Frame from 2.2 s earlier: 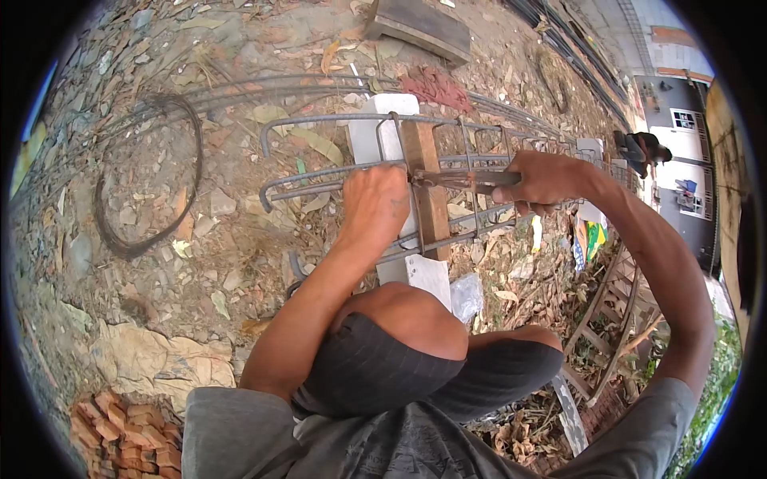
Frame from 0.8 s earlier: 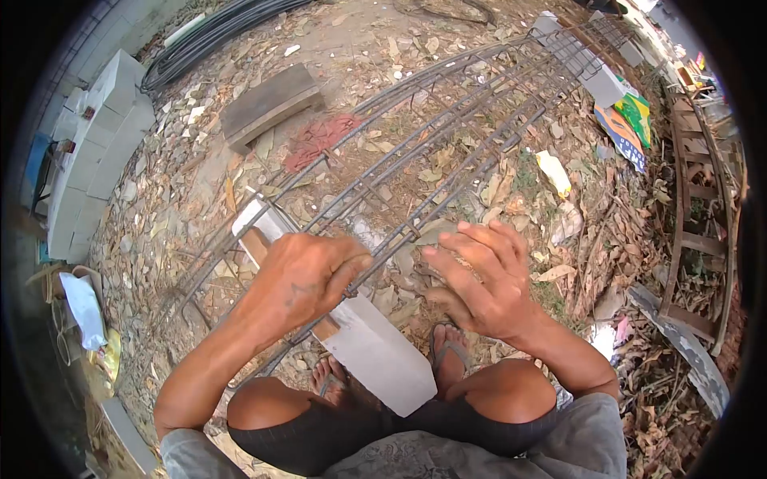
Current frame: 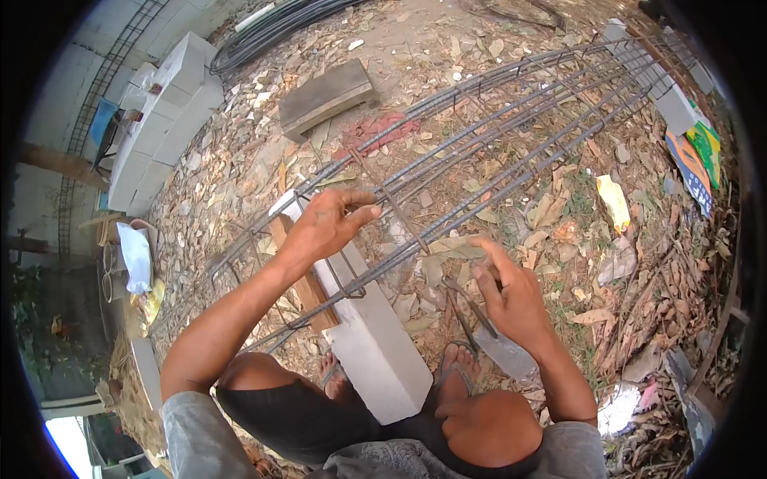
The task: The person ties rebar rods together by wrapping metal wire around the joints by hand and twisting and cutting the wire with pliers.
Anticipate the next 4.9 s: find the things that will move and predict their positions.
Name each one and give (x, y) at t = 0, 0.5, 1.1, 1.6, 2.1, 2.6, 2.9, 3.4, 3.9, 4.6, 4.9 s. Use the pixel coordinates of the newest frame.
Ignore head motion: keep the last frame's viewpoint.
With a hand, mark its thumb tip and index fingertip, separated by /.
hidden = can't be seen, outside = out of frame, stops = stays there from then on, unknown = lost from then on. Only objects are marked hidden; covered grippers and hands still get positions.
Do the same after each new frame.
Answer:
thin metal tie wire: (381, 204) (404, 176) (384, 185) (394, 190) (391, 186) (389, 182) (391, 196) (393, 201) (384, 204) hidden hidden
left hand: (380, 215)/(372, 204) (388, 188)/(389, 200) (389, 196)/(391, 201) (391, 192)/(394, 199) (390, 192)/(395, 199) (390, 175)/(396, 197) (400, 182)/(402, 197) (398, 184)/(394, 204) (394, 185)/(390, 209) (384, 185)/(384, 188) (393, 184)/(383, 182)
right hand: (480, 276)/(471, 257) (443, 172)/(439, 167) (384, 174)/(391, 171) (404, 197)/(400, 189) (409, 192)/(397, 181) (388, 178)/(401, 179) (387, 213)/(394, 215) (396, 240)/(402, 233) (386, 240)/(392, 230) (354, 212)/(371, 204) (363, 182)/(365, 174)

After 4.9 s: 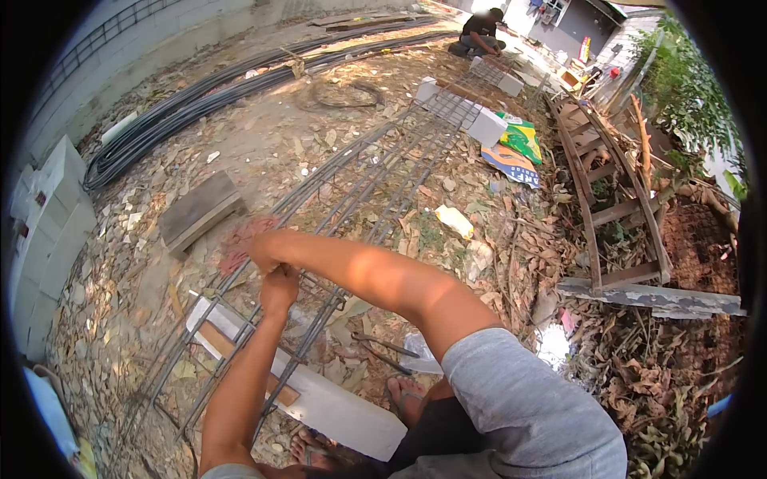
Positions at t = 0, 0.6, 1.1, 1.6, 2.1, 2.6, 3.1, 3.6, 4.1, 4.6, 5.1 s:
rusty steel pliers: (381, 350) (381, 350) (381, 350) (381, 350) (381, 350) (381, 350) (381, 350) (381, 350) (382, 349) (379, 347) (424, 277)
right hand: (272, 270)/(269, 265) (276, 257)/(271, 252) (279, 248)/(295, 263) (291, 246)/(301, 258) (309, 264)/(310, 260) (308, 263)/(298, 262) (311, 260)/(309, 259) (300, 269)/(309, 265) (399, 361)/(398, 345) (390, 363)/(397, 347) (442, 298)/(429, 279)

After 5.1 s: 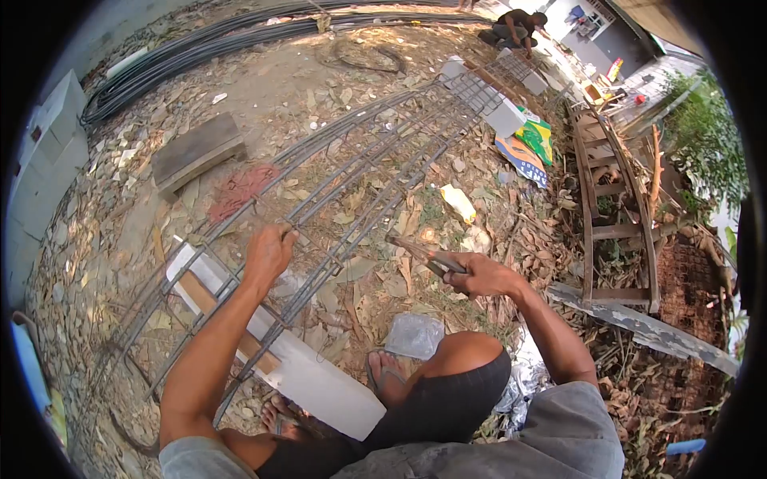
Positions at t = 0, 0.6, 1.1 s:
rusty steel pliers: (428, 255) (309, 209) (302, 203)
right hand: (447, 280)/(435, 258) (350, 186)/(315, 187) (314, 192)/(324, 172)

